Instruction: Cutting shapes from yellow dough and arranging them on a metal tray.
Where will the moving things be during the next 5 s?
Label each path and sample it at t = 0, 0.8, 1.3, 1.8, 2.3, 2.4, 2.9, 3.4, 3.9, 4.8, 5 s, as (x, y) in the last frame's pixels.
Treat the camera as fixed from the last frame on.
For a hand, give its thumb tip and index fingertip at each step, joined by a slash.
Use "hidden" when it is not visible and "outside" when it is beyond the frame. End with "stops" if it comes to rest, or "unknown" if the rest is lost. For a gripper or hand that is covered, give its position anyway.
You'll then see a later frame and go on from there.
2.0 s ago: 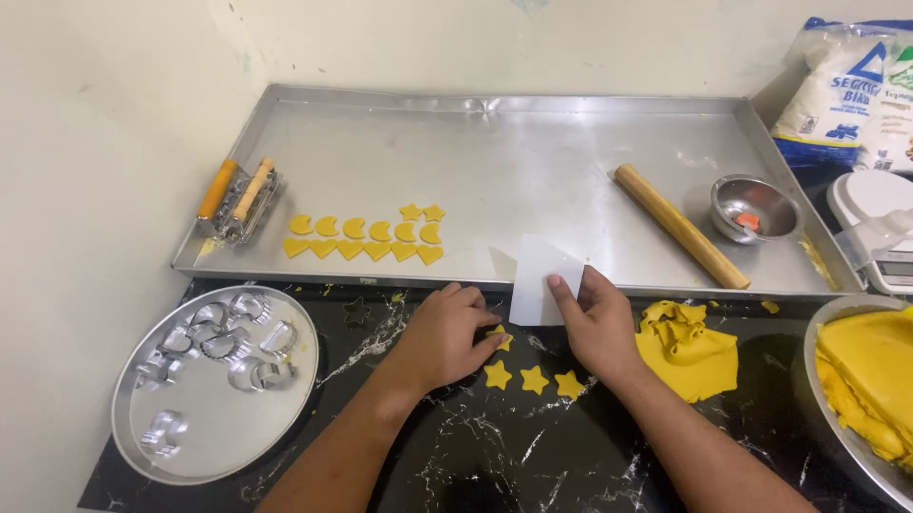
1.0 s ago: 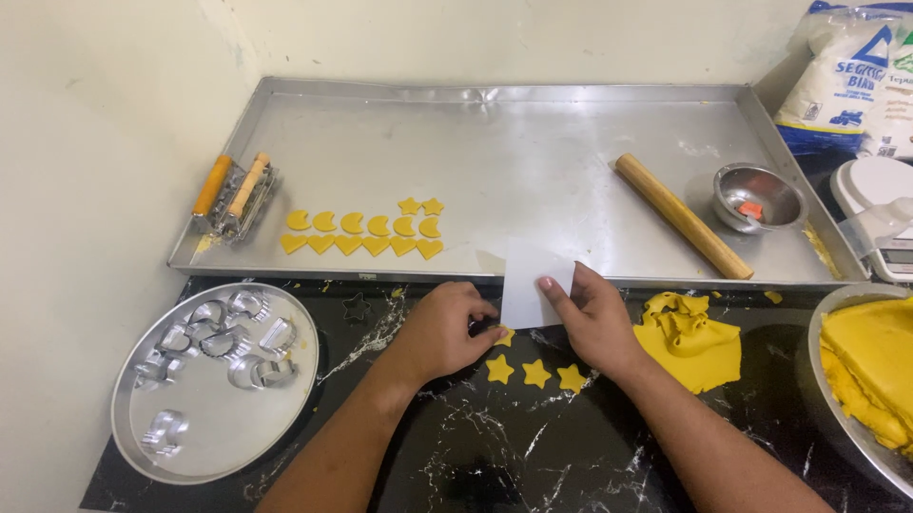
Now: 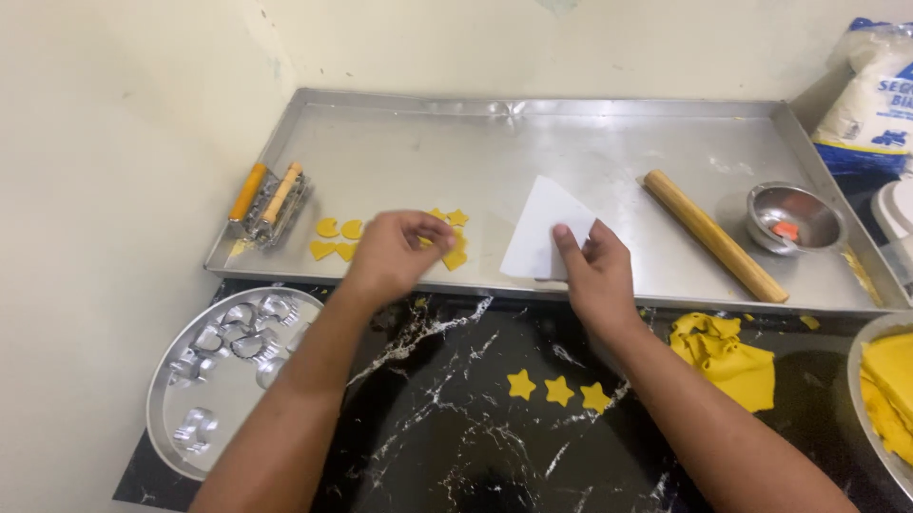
white plastic dough scraper: (546, 232) (485, 174) (483, 176) (484, 176) (485, 175) (487, 176) (527, 201) (644, 339) stops
yellow dough star: (447, 242) (409, 217) stops
left hand: (455, 247)/(456, 239) (405, 208)/(398, 198) (411, 214)/(408, 209) (406, 211)/(407, 207) (405, 214)/(406, 210) (407, 212)/(406, 207) (458, 246)/(453, 238) (582, 404)/(582, 380) (595, 417)/(594, 392) (598, 403)/(589, 394) (598, 387)/(588, 380)
right hand: (557, 229)/(553, 229) (490, 171)/(495, 182) (487, 176)/(494, 189) (487, 176)/(497, 189) (488, 176)/(497, 187) (490, 176)/(498, 189) (539, 204)/(541, 212) (657, 333)/(651, 321) (650, 343)/(643, 337) (650, 347)/(639, 343) (654, 339)/(637, 333)

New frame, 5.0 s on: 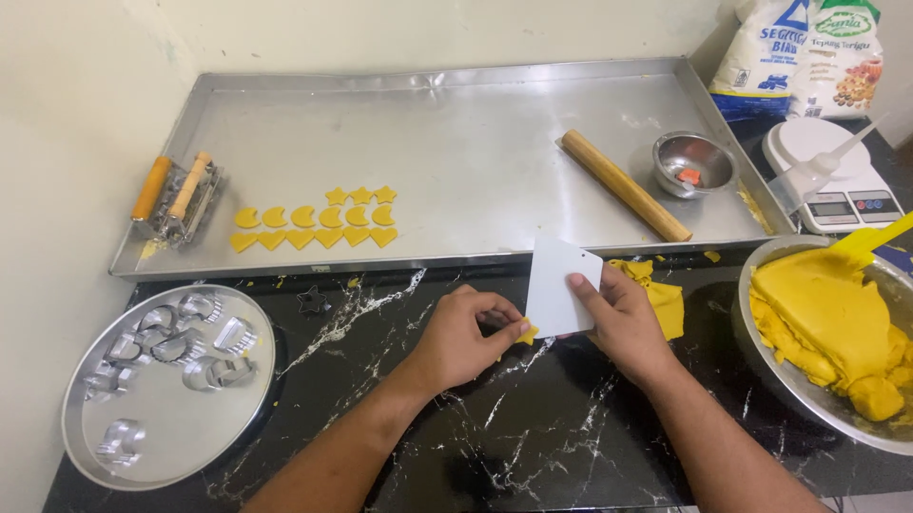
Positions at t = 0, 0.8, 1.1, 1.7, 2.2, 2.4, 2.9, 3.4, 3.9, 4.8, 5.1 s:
white plastic dough scraper: (562, 288) (397, 141) (360, 139) (358, 143) (359, 146) (360, 144) (380, 121) (520, 260) (517, 282) (515, 289) (524, 281)
yellow dough star: (526, 333) (352, 179) (316, 183) stops
left hand: (526, 330)/(518, 325) (355, 181)/(345, 173) (307, 171)/(302, 168) (311, 177)/(311, 180) (315, 187)/(314, 181) (316, 187)/(315, 180) (330, 173)/(325, 166) (463, 290)/(459, 272) (485, 351)/(477, 323) (493, 354)/(474, 323) (495, 349)/(479, 329)
right hand: (574, 280)/(560, 278) (408, 135)/(403, 143) (365, 136)/(376, 151) (361, 142)/(377, 157) (361, 144)/(381, 162) (361, 144)/(380, 160) (391, 114)/(392, 121) (529, 251)/(524, 253) (526, 267)/(526, 269) (524, 269)/(517, 268) (530, 263)/(524, 261)

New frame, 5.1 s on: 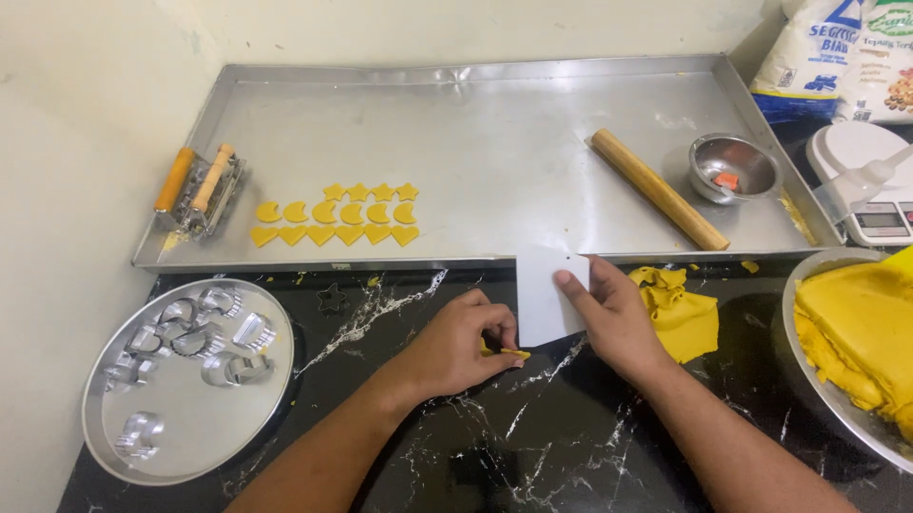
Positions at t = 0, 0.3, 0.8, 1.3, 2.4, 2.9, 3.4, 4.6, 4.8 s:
white plastic dough scraper: (551, 296) (544, 279) (407, 159) (382, 140) (382, 138) (381, 137) (385, 137) (386, 136) (402, 116)
yellow dough star: (515, 353) (490, 301) (311, 181) (314, 191) (316, 185) (316, 185) (316, 184) (312, 184) (309, 187)
left hand: (520, 367)/(503, 346) (489, 316)/(476, 303) (310, 180)/(306, 167) (303, 184)/(306, 179) (307, 190)/(314, 182) (330, 187)/(329, 183) (331, 191)/(332, 183) (311, 188)/(314, 181) (314, 174)/(314, 162)
right hand: (559, 279)/(551, 275) (557, 263)/(551, 258) (413, 145)/(416, 146) (384, 132)/(398, 146) (385, 129)/(397, 129) (384, 126)/(395, 125) (388, 128)/(398, 130) (388, 125)/(399, 127) (414, 110)/(420, 117)

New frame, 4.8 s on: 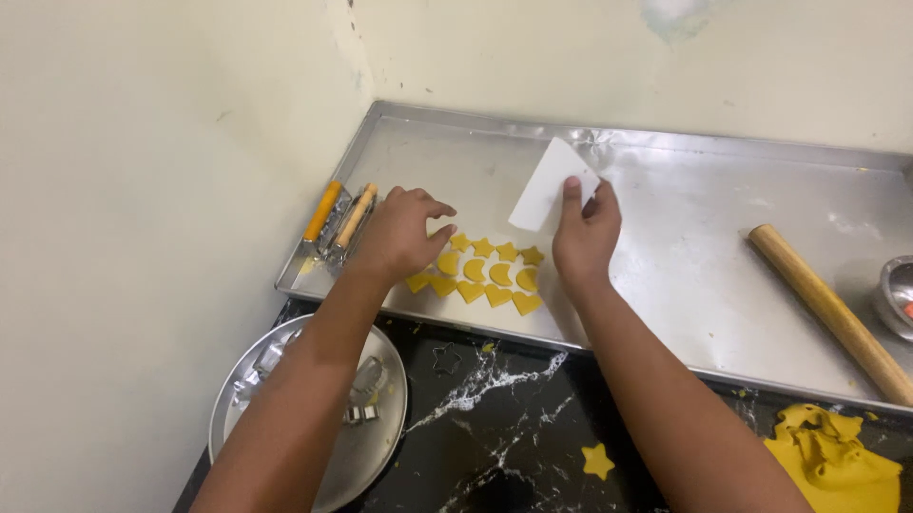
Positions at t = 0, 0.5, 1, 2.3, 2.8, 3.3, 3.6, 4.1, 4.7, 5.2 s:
white plastic dough scraper: (552, 185) (634, 312) (663, 423) (660, 425) (650, 434) (656, 433) (673, 419) (688, 408) (615, 319) (460, 201)
yellow dough star: (596, 460) (596, 460) (596, 460) (586, 467) (591, 469) (596, 443) (603, 421) (606, 412) (546, 332) (420, 230)
left hand: (449, 233)/(449, 219) (585, 392)/(575, 360) (612, 487)/(600, 450) (604, 496)/(595, 479) (604, 509)/(583, 478) (612, 482)/(582, 455) (627, 465)/(609, 435) (624, 446)/(621, 426) (558, 353)/(554, 341) (414, 229)/(408, 224)
right hand: (570, 183)/(569, 187) (664, 302)/(654, 298) (683, 417)/(675, 406) (685, 416)/(677, 408) (671, 426)/(660, 419) (679, 421)/(664, 414) (704, 409)/(686, 394) (724, 413)/(715, 398) (651, 314)/(638, 310) (479, 191)/(482, 201)

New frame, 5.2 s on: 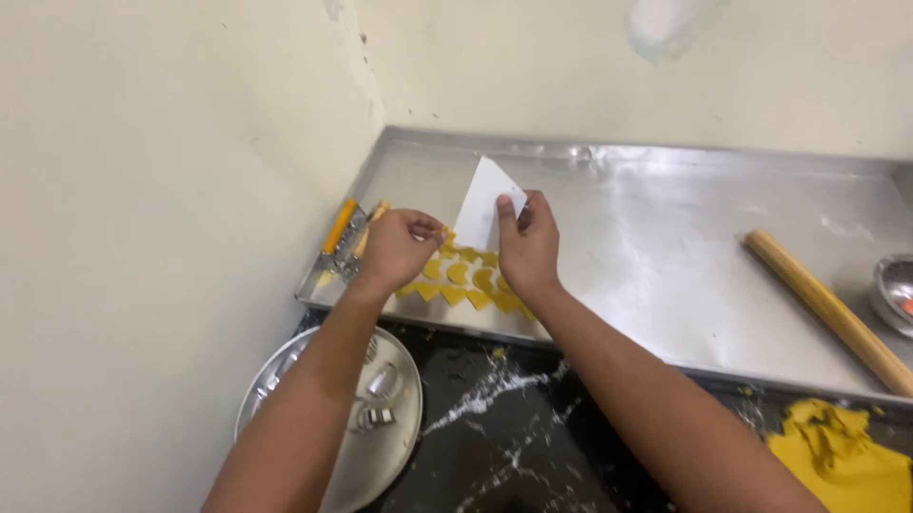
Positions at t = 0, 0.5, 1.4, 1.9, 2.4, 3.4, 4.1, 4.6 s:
yellow dough star: (445, 235) (423, 235) (425, 237) hidden hidden hidden hidden hidden
left hand: (443, 233)/(436, 228) (421, 229)/(422, 226) (425, 242)/(423, 235) (452, 250)/(442, 236) (444, 249)/(439, 242) stops

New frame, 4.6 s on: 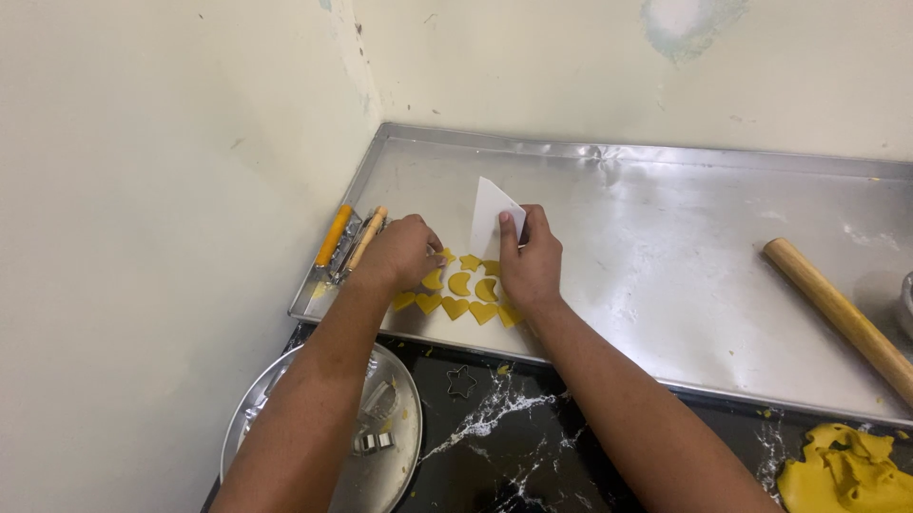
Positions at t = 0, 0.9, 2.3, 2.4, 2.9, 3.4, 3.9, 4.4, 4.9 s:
white plastic dough scraper: (495, 218) (631, 264) stops
left hand: (442, 265)/(437, 257) (478, 273)/(463, 261) (473, 270)/(460, 262) (472, 267)/(459, 261) (528, 301)/(489, 250) (499, 298)/(454, 241) (516, 302)/(478, 262) (553, 310)/(520, 271) (569, 316)/(536, 276)
right hand: (503, 214)/(511, 222) (660, 259)/(655, 263) stops

